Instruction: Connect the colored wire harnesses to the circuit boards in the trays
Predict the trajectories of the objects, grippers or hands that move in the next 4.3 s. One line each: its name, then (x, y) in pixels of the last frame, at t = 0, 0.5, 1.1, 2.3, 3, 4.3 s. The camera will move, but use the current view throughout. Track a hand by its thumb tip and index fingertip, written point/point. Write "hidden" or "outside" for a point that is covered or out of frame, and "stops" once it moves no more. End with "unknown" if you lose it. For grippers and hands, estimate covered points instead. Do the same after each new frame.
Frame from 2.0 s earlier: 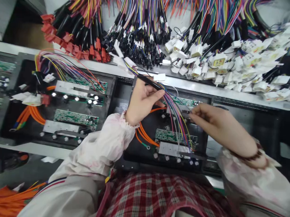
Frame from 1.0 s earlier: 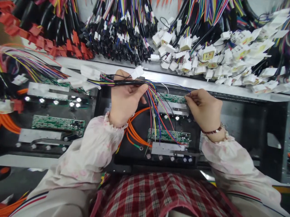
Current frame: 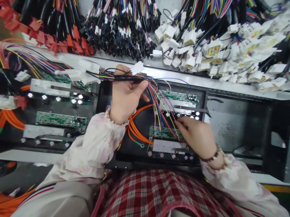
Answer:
left hand: (155, 83)/(132, 78) (155, 81)/(130, 78) (154, 80)/(130, 80) (149, 79)/(129, 79) (151, 78)/(129, 79) (152, 77)/(132, 78)
right hand: (180, 123)/(181, 124) (186, 95)/(187, 95) (179, 101)/(182, 100) (168, 92)/(168, 92) (172, 98)/(173, 100) (175, 101)/(179, 101)

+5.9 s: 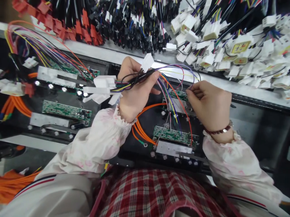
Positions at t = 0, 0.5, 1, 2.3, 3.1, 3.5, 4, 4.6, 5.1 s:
right hand: (188, 91)/(188, 92) (188, 95)/(186, 95) (196, 105)/(198, 106) (216, 107)/(215, 105) (183, 92)/(181, 93) (177, 93)/(175, 94) (181, 104)/(183, 108) (208, 98)/(207, 97) (208, 97)/(207, 97)

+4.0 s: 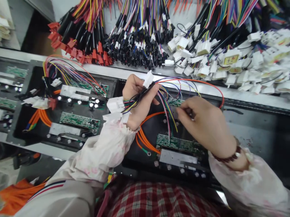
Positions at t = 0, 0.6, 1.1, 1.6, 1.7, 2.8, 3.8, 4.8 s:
multicolored wire harness with white connectors: (148, 89) (150, 86) (150, 86) (149, 87) (148, 89) (154, 91) (149, 88) (151, 88)
left hand: (166, 84)/(148, 88) (165, 84)/(147, 86) (167, 84)/(147, 87) (164, 84)/(147, 88) (164, 84)/(146, 88) (160, 85)/(147, 91) (164, 83)/(149, 87) (167, 82)/(151, 88)
right hand: (183, 112)/(185, 117) (210, 106)/(210, 105) (210, 105)/(210, 105) (191, 108)/(192, 108) (183, 109)/(183, 111) (175, 102)/(175, 100) (210, 117)/(210, 115) (198, 109)/(202, 109)

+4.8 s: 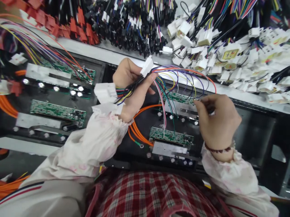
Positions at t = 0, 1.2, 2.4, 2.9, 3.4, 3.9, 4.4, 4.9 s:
left hand: (162, 71)/(144, 77) (157, 70)/(143, 78) (159, 69)/(141, 76) (156, 70)/(143, 77) (158, 69)/(148, 82) (161, 71)/(145, 74) (161, 70)/(152, 81) (160, 71)/(154, 83)
right hand: (191, 102)/(194, 102) (182, 103)/(187, 100) (174, 107)/(177, 108) (175, 93)/(177, 94) (173, 94)/(176, 94) (204, 99)/(203, 98) (194, 97)/(196, 96) (192, 96)/(194, 96)

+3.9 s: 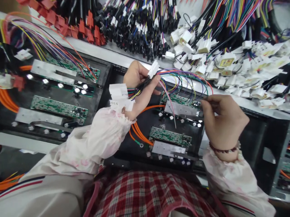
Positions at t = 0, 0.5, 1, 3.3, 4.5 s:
multicolored wire harness with white connectors: (149, 81) (149, 82) (150, 81) (156, 80) (154, 78)
left hand: (165, 76)/(151, 78) (166, 75)/(157, 84) (164, 76)/(159, 86) (159, 77)/(150, 78) (156, 75)/(150, 78)
right hand: (203, 103)/(201, 103) (194, 101)/(195, 100) (192, 100)/(193, 100) (169, 96)/(171, 95) (174, 107)/(176, 108)

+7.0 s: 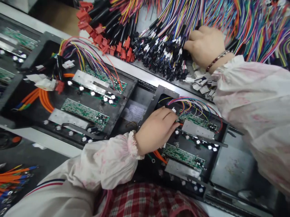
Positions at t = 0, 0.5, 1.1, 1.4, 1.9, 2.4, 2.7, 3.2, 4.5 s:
multicolored wire harness with white connectors: (174, 108) (168, 113) stops
multicolored wire harness with black connectors: (190, 37) (273, 85) (194, 110) (190, 106) (179, 93) stops
right hand: (189, 48)/(189, 49) (287, 127)/(278, 63) (211, 130)/(205, 131) (210, 128)/(206, 128) (235, 137)/(230, 133) (220, 128)/(217, 126) (220, 128)/(217, 127) (223, 128)/(223, 127) (217, 128)/(216, 125)

